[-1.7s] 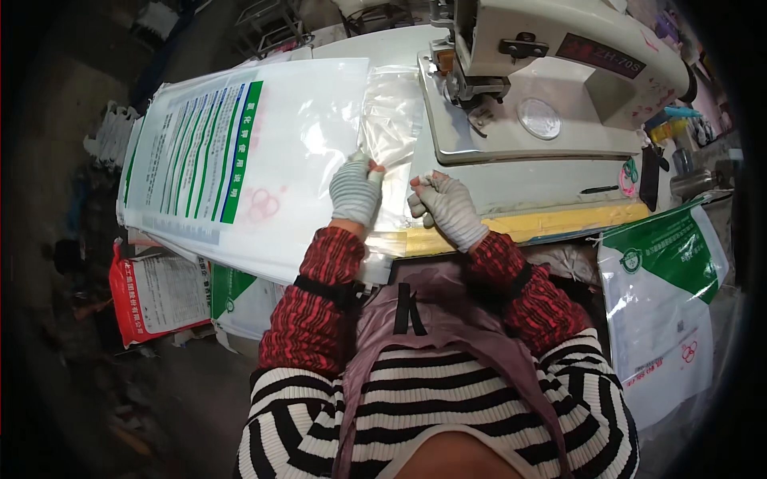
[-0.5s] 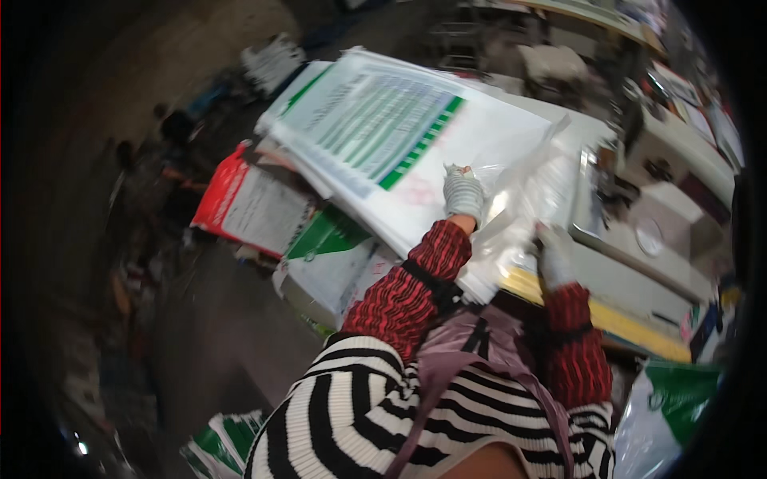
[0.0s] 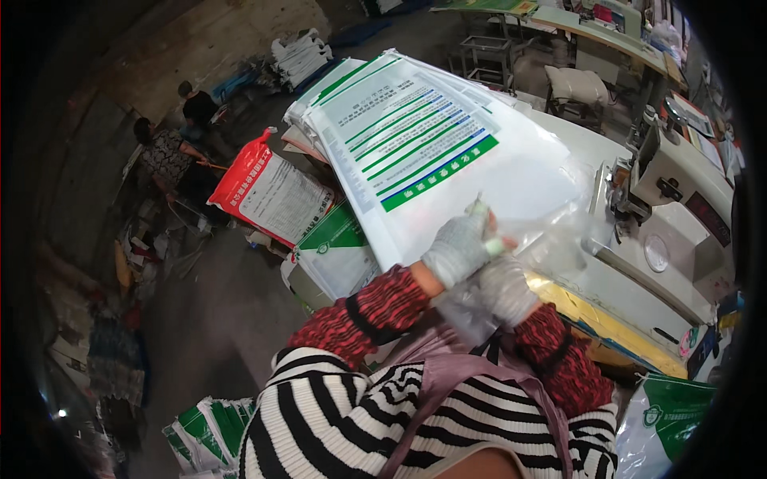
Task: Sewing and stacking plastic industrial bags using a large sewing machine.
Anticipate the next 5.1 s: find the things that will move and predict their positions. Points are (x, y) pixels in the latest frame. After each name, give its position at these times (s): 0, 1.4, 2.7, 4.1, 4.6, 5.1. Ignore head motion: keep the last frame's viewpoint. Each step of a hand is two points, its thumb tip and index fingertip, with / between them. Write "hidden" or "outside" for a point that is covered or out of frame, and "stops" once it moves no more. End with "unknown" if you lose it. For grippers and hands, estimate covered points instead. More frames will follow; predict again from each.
white and green printed plastic bag with clear liner: (437, 174) (457, 198) (445, 201) (509, 164) (533, 165) (537, 179)
left hand: (496, 222)/(483, 221) (347, 304)/(353, 281) (383, 279)/(374, 268) (599, 157)/(587, 160) (587, 191)/(583, 187) (535, 252)/(544, 242)
right hand: (483, 275)/(485, 267) (560, 181)/(557, 199) (517, 263)/(517, 259) (555, 349)/(566, 330) (575, 330)/(584, 299) (588, 244)/(598, 225)

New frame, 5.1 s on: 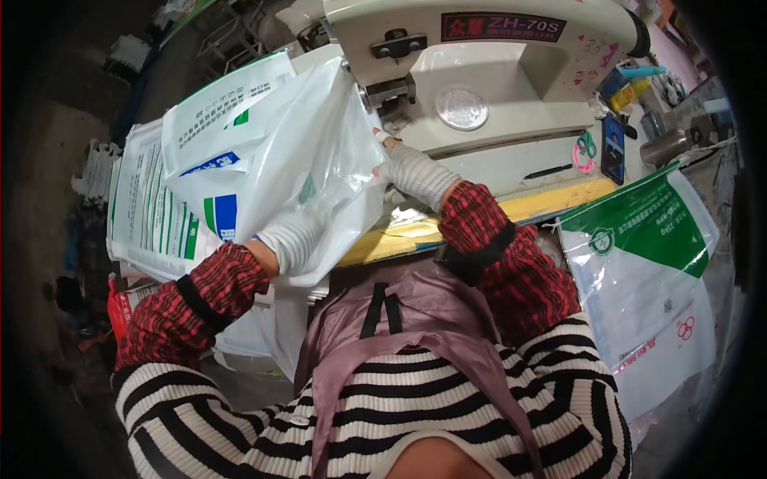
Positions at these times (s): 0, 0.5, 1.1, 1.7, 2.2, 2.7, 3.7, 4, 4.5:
white and green printed plastic bag with clear liner: (270, 162) (261, 160) (261, 159) (267, 146) (265, 141) (255, 104) (270, 127) (255, 147) (252, 165)
left hand: (323, 224)/(327, 205) (341, 235)/(348, 228) (380, 241)/(383, 229) (338, 287)/(347, 251) (340, 266)/(344, 259) (373, 218)/(377, 210) (395, 215)/(391, 205) (396, 260)/(393, 256) (346, 202)/(344, 189)
right hand: (374, 167)/(376, 136) (382, 187)/(381, 147) (385, 187)/(379, 147) (395, 218)/(396, 178) (384, 161)/(387, 131) (381, 152)/(395, 141) (387, 215)/(391, 191) (383, 179)/(383, 140) (375, 237)/(370, 229)

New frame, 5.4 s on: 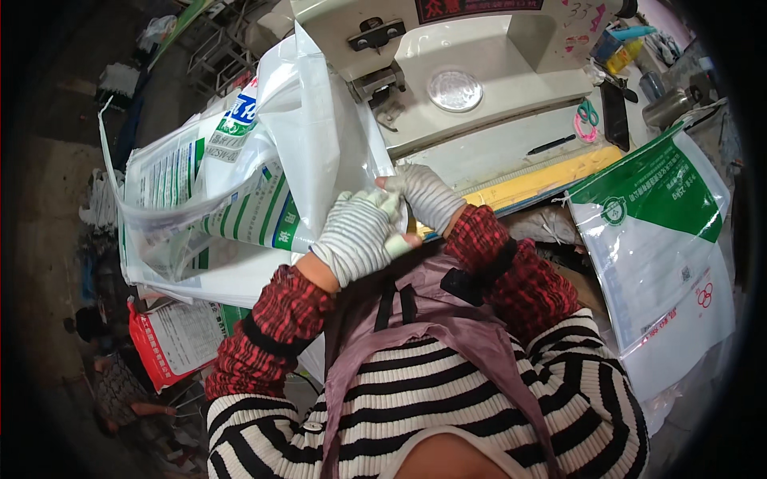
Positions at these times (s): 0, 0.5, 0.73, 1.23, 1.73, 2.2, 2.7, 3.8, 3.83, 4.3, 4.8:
white and green printed plastic bag with clear liner: (252, 168) (230, 148) (211, 156) (176, 197) (169, 241) (175, 300) (198, 235) (188, 230) stops
left hand: (413, 242)/(394, 213) (384, 189)/(380, 187) (336, 139)/(334, 143) (326, 215)/(329, 205) (167, 269)/(173, 271) (259, 312)/(284, 286) (263, 331)/(269, 319) (243, 271)/(247, 268) (243, 269)/(246, 266) (239, 257)/(235, 256) (240, 268)/(230, 269)
right hand: (382, 181)/(385, 189) (377, 172)/(392, 179) (381, 168)/(387, 182) (290, 170)/(293, 167) (300, 314)/(299, 304) (310, 336)/(262, 330) (402, 220)/(399, 212) (582, 68)/(582, 64) (581, 69)/(581, 67) (553, 49)/(550, 45) (560, 71)/(552, 51)

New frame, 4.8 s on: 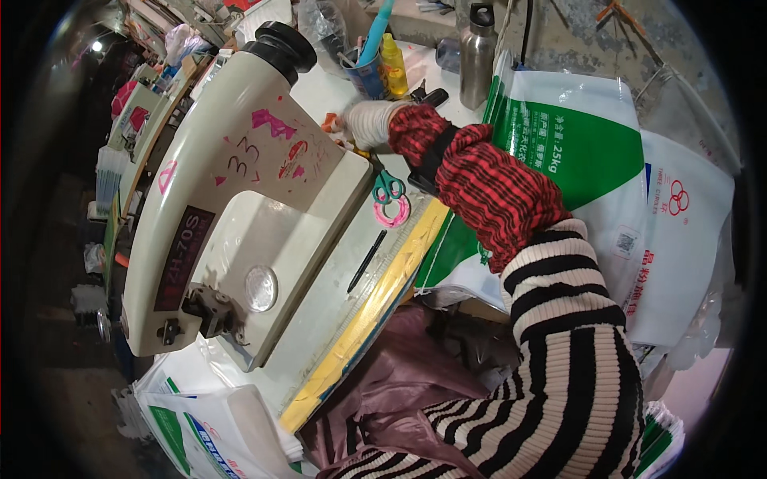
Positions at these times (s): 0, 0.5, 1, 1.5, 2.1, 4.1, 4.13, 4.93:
white and green printed plastic bag with clear liner: (198, 437) (204, 440) (214, 433) (213, 442) (215, 446) (208, 445) stops
bunch of orange, yellow and white scraps: (337, 127) (346, 133) (372, 98) (253, 442) outside (301, 472) (301, 475) outside
left hand: (249, 450)/(246, 451) (267, 456)/(260, 460) outside outside outside/(261, 472) (275, 477)/(287, 456) (278, 478)/(289, 457) outside
right hand: (353, 153)/(336, 137) (379, 161)/(373, 148) (357, 111)/(362, 94) (262, 449)/(245, 432) outside (329, 115)/(343, 112) (320, 123)/(334, 117) outside

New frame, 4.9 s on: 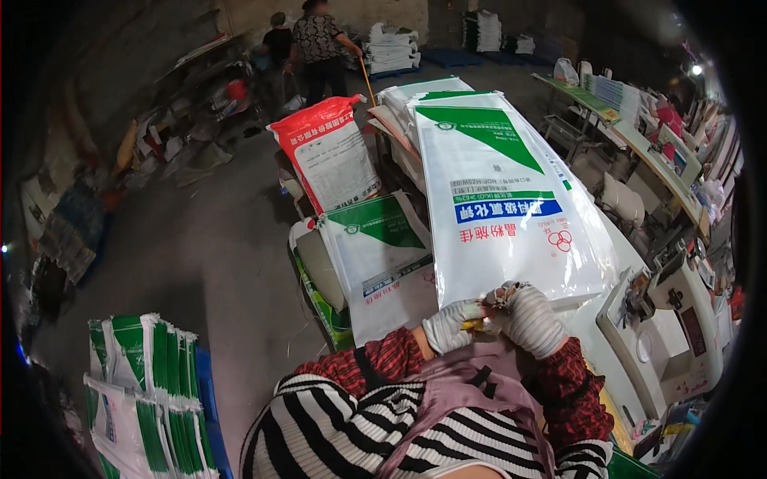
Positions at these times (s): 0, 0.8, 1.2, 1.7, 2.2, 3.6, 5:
white and green printed plastic bag with clear liner: (497, 186) (495, 189) (497, 196) (499, 190) (502, 190) (478, 207) (487, 210)
bunch of orange, yellow and white scraps: (478, 320) (351, 207) (323, 192) (266, 186) (270, 108) (368, 62) (186, 302)
small dark crumpled wrapper: (506, 293) (532, 265) (536, 278) (542, 274) (526, 257) (543, 249) hidden
left hand: (487, 311)/(499, 304) (347, 200)/(350, 194) (320, 185)/(322, 180) (264, 181)/(262, 178) (270, 103)/(268, 103) (366, 58)/(365, 58) (179, 298)/(183, 297)
right hand: (492, 318)/(489, 304) (525, 273)/(522, 262) (531, 280)/(531, 276) (541, 267)/(540, 265) (516, 259)/(520, 246) (536, 253)/(538, 244) (542, 231)/(541, 238)

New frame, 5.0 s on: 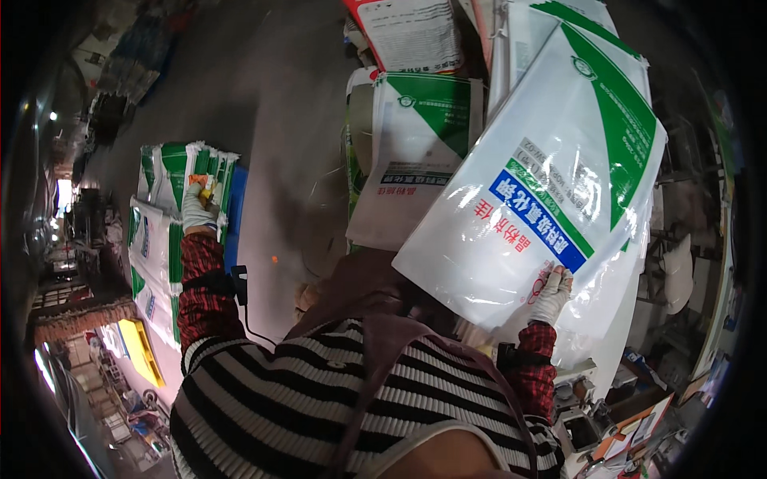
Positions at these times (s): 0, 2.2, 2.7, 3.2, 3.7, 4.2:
white and green printed plastic bag with clear liner: (551, 174) (630, 292) stops
bunch of orange, yellow and white scraps: (203, 187) (230, 3) outside outside outside hidden
left hand: (197, 182)/(202, 180) (230, 2)/(231, 5) outside outside outside outside
right hand: (559, 268)/(553, 271) outside outside outside outside (283, 35)/(291, 36)

